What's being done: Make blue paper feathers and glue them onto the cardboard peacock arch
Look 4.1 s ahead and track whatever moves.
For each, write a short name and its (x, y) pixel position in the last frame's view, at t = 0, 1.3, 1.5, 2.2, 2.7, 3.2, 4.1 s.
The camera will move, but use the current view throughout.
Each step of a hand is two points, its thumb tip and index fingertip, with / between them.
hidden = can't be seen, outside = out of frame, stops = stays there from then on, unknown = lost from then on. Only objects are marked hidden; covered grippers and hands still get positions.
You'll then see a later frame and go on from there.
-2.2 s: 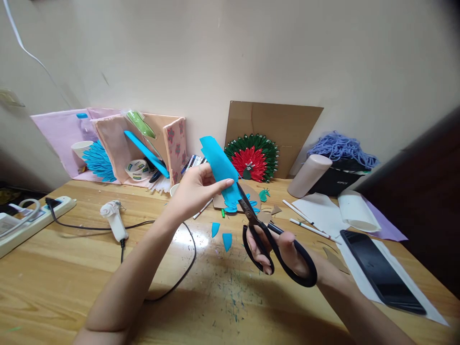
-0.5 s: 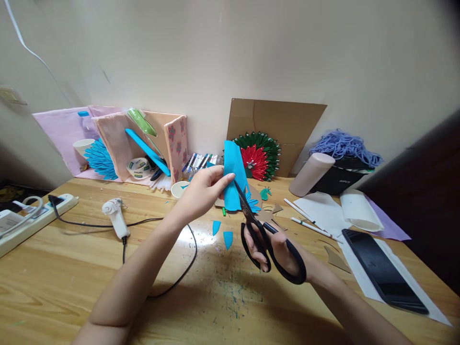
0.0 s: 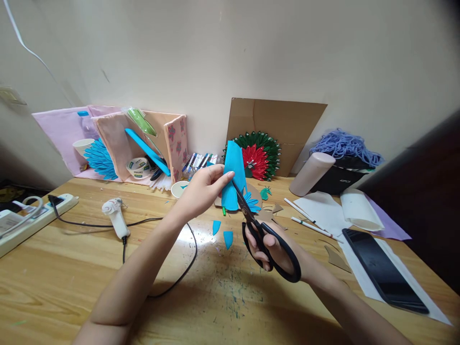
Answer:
folded blue paper sheet: (234, 174) (255, 176) (256, 192) (252, 202) (251, 207) (246, 206) (241, 202)
left hand: (238, 174)/(221, 186) (235, 181)/(228, 163) (233, 179)/(225, 162) (233, 182)/(225, 162) (234, 185)/(229, 167) (234, 187)/(229, 170) (232, 189)/(231, 173)
right hand: (265, 236)/(255, 245) (282, 234)/(254, 242) (273, 242)/(259, 246) (271, 245)/(256, 248) (281, 242)/(251, 250) (272, 242)/(252, 248) (244, 237)/(252, 244)

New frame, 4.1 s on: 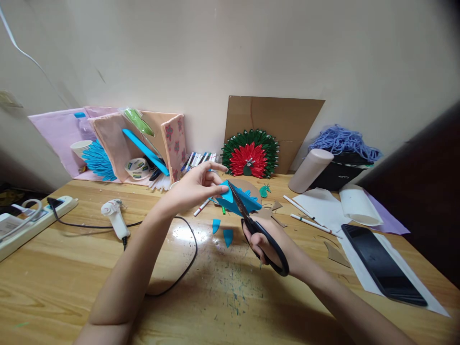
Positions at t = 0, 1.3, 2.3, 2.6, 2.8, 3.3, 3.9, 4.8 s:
black scissors: (253, 225) (239, 199) (385, 250) (353, 250) (341, 250) (340, 248) (341, 245) (287, 270)
folded blue paper sheet: (240, 200) (222, 227) (307, 214) (290, 261) (290, 264) (286, 237) (275, 225) (260, 208)
small blue paper feather: hidden (225, 184) (242, 215) (247, 223) (250, 228) hidden hidden hidden
left hand: (230, 187)/(229, 172) (232, 189)/(234, 178) (259, 206)/(261, 228) (280, 225)/(289, 251) (304, 273)/(295, 258) (285, 236)/(278, 230) (270, 212)/(261, 224) (256, 200)/(251, 212)
right hand: (242, 235)/(251, 242) (233, 212)/(240, 210) (338, 236)/(354, 247) (317, 250)/(332, 256) (314, 250)/(327, 253) (306, 255)/(319, 254) (348, 235)/(323, 247) (298, 272)/(273, 280)

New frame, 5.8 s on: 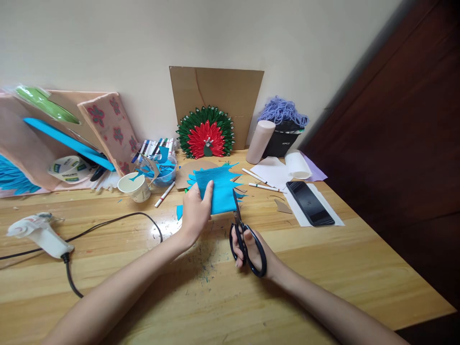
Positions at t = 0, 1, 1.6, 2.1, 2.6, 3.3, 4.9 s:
black scissors: (241, 230) (243, 229) (243, 228) (247, 225) (250, 217) (282, 198) (267, 201)
folded blue paper sheet: (217, 189) (224, 197) (226, 200) (228, 204) (230, 206) (199, 217) (206, 227)
jagged blue paper offcut: hidden (246, 186) (246, 186) (246, 186) (247, 194) (248, 202) hidden
left hand: (213, 182)/(210, 195) (221, 189)/(219, 198) (223, 191)/(222, 198) (227, 194)/(224, 205) (229, 196)/(227, 206) (234, 222)/(235, 217) unknown
right hand: (248, 231)/(234, 243) (248, 224)/(234, 238) (242, 220)/(235, 234) (248, 217)/(237, 232) (248, 212)/(242, 232) (305, 188)/(273, 207) (259, 201)/(261, 212)

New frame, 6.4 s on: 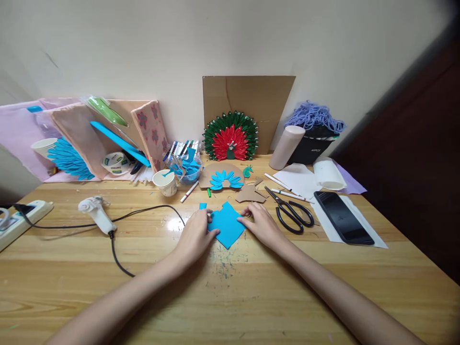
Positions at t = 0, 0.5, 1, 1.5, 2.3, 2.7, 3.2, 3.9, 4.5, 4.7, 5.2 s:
folded blue paper sheet: (227, 226) (271, 212) (275, 220) (278, 212) stops
cardboard arch with blue feathers: (223, 178) (225, 178) (229, 153) (234, 179) stops
small blue paper feather: (213, 222) (213, 222) (213, 222) (213, 222) (213, 222) (215, 216) (217, 207) stops
small blue paper feather: (226, 205) (226, 205) (226, 205) (227, 216) (232, 222) (237, 216) (237, 216) (237, 216) (237, 225) (236, 224) (237, 229)
left hand: (217, 230)/(213, 216) (209, 184)/(215, 182) (211, 161)/(214, 164) (221, 188)/(222, 180) (233, 223)/(229, 230) (219, 215)/(219, 208) (217, 209)/(218, 203) (209, 205)/(211, 200) (235, 225)/(236, 233) (235, 225)/(237, 235) (236, 226)/(238, 238)
right hand: (241, 217)/(243, 217) (278, 199)/(282, 200) (251, 200)/(249, 200) (232, 218)/(234, 217) (236, 220)/(238, 221) (240, 217)/(242, 216) (240, 215)/(242, 215) (240, 216)/(241, 215) (238, 221)/(234, 220) (238, 222)/(235, 221) (239, 225)/(238, 217)

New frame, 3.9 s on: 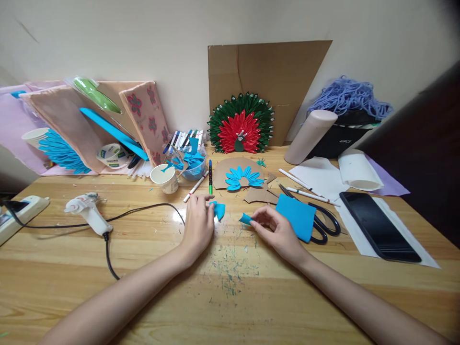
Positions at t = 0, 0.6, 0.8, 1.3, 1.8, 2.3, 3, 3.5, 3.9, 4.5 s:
small blue paper feather: (246, 219) (246, 231) (245, 230) (247, 235) (245, 237) (245, 233) (245, 229) (246, 227) (246, 225) (249, 224)
left hand: (214, 207)/(216, 201) (244, 232)/(245, 242) (245, 233)/(247, 244) (246, 234)/(247, 248) (246, 230)/(244, 245) (243, 232)/(245, 244) (243, 228)/(244, 240) (247, 225)/(246, 239) (251, 228)/(251, 239) (247, 230)/(247, 237)
right hand: (251, 221)/(252, 220) (248, 229)/(244, 226) (248, 229)/(244, 228) (249, 233)/(248, 224) (250, 235)/(249, 228) (247, 230)/(248, 232) (250, 228)/(251, 230) (251, 233)/(250, 233) (250, 230)/(250, 230) (247, 228)/(252, 229)

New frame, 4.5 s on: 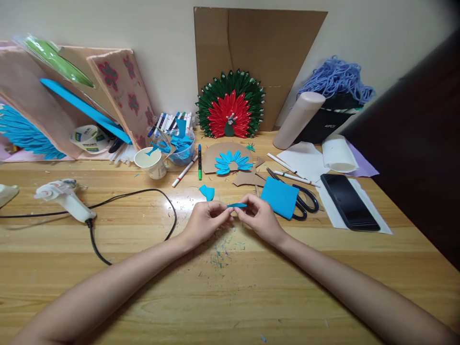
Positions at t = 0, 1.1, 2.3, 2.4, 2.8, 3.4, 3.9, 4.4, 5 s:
left hand: (234, 210)/(234, 217) (232, 213)/(232, 215) (230, 210)/(230, 214) (229, 210)/(228, 214) (226, 204)/(224, 210) (232, 206)/(232, 221) (233, 208)/(233, 218) (232, 211)/(234, 218) (228, 209)/(226, 218)
right hand: (234, 209)/(239, 210) (237, 211)/(237, 211) (237, 211)/(236, 213) (237, 211)/(237, 214) (236, 208)/(235, 204) (237, 213)/(234, 214) (236, 210)/(236, 211) (235, 209)/(238, 206) (238, 205)/(243, 201)

